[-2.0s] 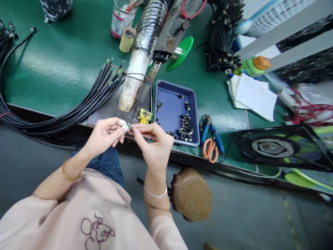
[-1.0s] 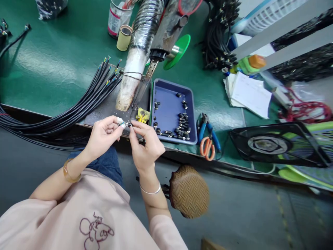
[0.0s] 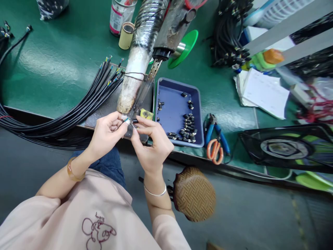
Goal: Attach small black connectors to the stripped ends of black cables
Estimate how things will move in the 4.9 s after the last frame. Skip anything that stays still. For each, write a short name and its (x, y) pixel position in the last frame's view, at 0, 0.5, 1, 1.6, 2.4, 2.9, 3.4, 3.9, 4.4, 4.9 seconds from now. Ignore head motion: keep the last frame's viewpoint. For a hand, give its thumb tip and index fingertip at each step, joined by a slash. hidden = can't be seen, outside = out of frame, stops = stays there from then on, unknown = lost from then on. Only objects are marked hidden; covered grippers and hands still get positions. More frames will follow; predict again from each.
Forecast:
black cable: (57, 147) (56, 149) (53, 148) (55, 153) (56, 151) (56, 148) (55, 147) (55, 148) (49, 155) (48, 156)
small black connector: (135, 122) (134, 127) (132, 130) (133, 129) (133, 123) (135, 121) (135, 121) (136, 128) (135, 139) (133, 138)
left hand: (135, 123)/(125, 127) (131, 129)/(124, 130) (129, 133)/(123, 133) (132, 132)/(124, 135) (134, 126)/(125, 131) (134, 124)/(127, 127) (135, 124)/(128, 127) (131, 133)/(128, 134) (130, 139)/(125, 147) (129, 142)/(126, 142)
right hand: (134, 130)/(134, 134) (133, 132)/(132, 135) (135, 132)/(134, 137) (134, 132)/(133, 136) (133, 129)/(134, 134) (134, 127)/(134, 131) (132, 128)/(133, 132) (148, 132)/(148, 130) (135, 140)/(131, 139) (136, 144)/(129, 136)

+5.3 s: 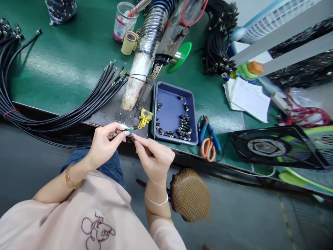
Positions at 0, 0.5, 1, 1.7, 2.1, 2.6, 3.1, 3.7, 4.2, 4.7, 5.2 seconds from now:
black cable: (57, 146) (60, 145) (60, 144) (60, 143) (60, 141) (61, 145) (63, 143) stops
small black connector: (133, 135) (137, 137) (138, 137) (137, 137) (139, 136) (138, 131) (136, 123) (138, 118) (138, 118) (138, 118) (136, 121)
thin silver solder wire: hidden hidden (157, 106) (153, 109) (154, 108) (156, 106) (147, 109) hidden hidden hidden hidden
left hand: (130, 133)/(128, 136) (133, 139)/(131, 140) (132, 139)/(131, 139) (136, 140)/(131, 141) (135, 139)/(132, 140) (130, 134)/(128, 138) (133, 126)/(127, 129) (132, 121)/(128, 126) (131, 122)/(129, 127) (131, 122)/(128, 127) (130, 123)/(125, 129)
right hand: (135, 141)/(129, 137) (141, 139)/(134, 133) (137, 138)/(137, 139) (135, 138)/(134, 141) (140, 134)/(137, 132) (137, 133)/(134, 132) (147, 130)/(148, 129) (139, 123)/(138, 126) (139, 123)/(137, 126) (138, 125)/(139, 129) (136, 126)/(136, 132)

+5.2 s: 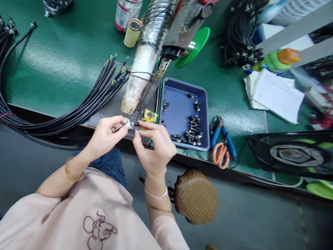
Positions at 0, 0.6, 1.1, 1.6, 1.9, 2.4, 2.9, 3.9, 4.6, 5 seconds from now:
small black connector: (137, 124) (142, 135) (139, 134) (138, 133) (138, 132) (140, 127) (140, 121) (137, 122) (139, 122) (140, 121)
left hand: (130, 127)/(125, 133) (132, 140)/(130, 143) (129, 138)/(126, 143) (130, 137)/(125, 142) (129, 137)/(126, 141) (130, 131)/(132, 134) (131, 127)/(131, 130) (129, 127)/(127, 132) (130, 126)/(129, 129) (130, 125)/(130, 127)
right hand: (137, 131)/(137, 137) (140, 134)/(136, 140) (162, 141)/(166, 133) (138, 135)/(139, 139) (138, 134)/(137, 140) (139, 131)/(139, 138) (138, 127)/(139, 134) (135, 129)/(137, 137) (137, 127)/(137, 132) (136, 128)/(138, 134)

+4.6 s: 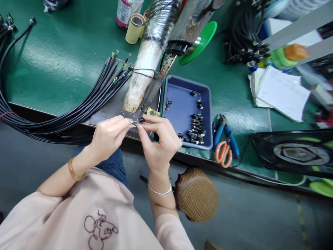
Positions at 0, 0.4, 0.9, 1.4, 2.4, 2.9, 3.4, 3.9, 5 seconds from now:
black cable: (57, 143) (57, 143) (57, 143) (52, 149) (52, 151) (54, 152) (58, 149) (63, 148) (63, 144)
small black connector: (142, 120) (142, 120) (143, 128) (145, 139) (133, 138) (138, 143) (139, 133) (139, 124) (141, 126)
left hand: (132, 125)/(131, 127) (132, 124)/(132, 126) (134, 132)/(133, 134) (135, 141)/(136, 143) (132, 142)/(130, 142) (141, 147)/(130, 147) (136, 136)/(128, 140) (134, 127)/(127, 131) (136, 129)/(128, 133)
right hand: (139, 125)/(140, 131) (138, 127)/(140, 133) (147, 131)/(149, 135) (145, 134)/(150, 139) (133, 143)/(128, 136) (140, 144)/(139, 148) (148, 139)/(148, 138) (140, 130)/(139, 135) (148, 132)/(149, 134)

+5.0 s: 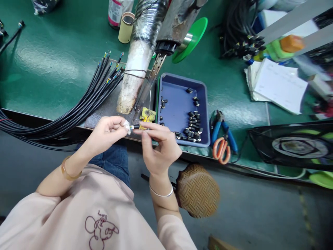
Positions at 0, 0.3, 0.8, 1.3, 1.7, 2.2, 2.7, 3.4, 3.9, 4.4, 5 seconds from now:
black cable: (57, 149) (56, 148) (49, 153) (50, 152) (50, 153) (57, 149) (59, 147) (59, 146) (59, 146) (57, 146) (56, 145)
small black connector: (136, 127) (140, 133) (137, 139) (131, 132) (132, 134) (131, 129) (133, 124) (134, 123) stops
left hand: (131, 130)/(124, 135) (129, 137)/(124, 144) (133, 143)/(124, 146) (124, 137)/(124, 140) (127, 138)/(125, 139) (130, 133)/(126, 136) (128, 128)/(127, 130) (128, 128)/(127, 129) (130, 126)/(129, 128) stops
right hand: (143, 133)/(143, 136) (143, 132)/(141, 136) (135, 140)/(133, 138) (129, 135)/(128, 138) (137, 139)/(135, 134) (133, 136)/(132, 142) (135, 132)/(134, 137) (135, 131)/(135, 136) (136, 130)/(136, 136) stops

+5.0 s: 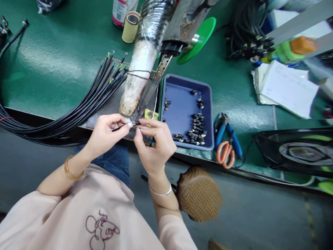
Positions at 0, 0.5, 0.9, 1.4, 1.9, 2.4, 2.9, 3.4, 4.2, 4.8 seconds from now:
small black connector: (137, 123) (138, 124) (137, 124) (137, 124) (138, 151) (136, 127) (139, 123) (139, 138) hidden hidden
thin silver solder wire: hidden hidden hidden hidden (178, 113) (169, 110) (160, 108) (152, 106) (172, 116) (168, 84)
black cable: hidden hidden hidden hidden hidden hidden hidden hidden (68, 123) (51, 85)
left hand: (133, 127)/(131, 130) (130, 127)/(133, 130) (131, 128)/(129, 131) (132, 129)/(130, 131) (131, 151)/(126, 156) (131, 131)/(127, 136) (131, 128)/(128, 132) (130, 141)/(127, 147) (94, 101)/(98, 97) (62, 84)/(54, 91)
right hand: (138, 130)/(137, 135) (137, 129)/(137, 133) (136, 130)/(136, 134) (136, 132)/(136, 136) (167, 160)/(169, 158) (138, 134)/(138, 138) (138, 132)/(138, 137) (145, 135)/(145, 138) (179, 154)/(181, 153) (164, 119)/(166, 122)

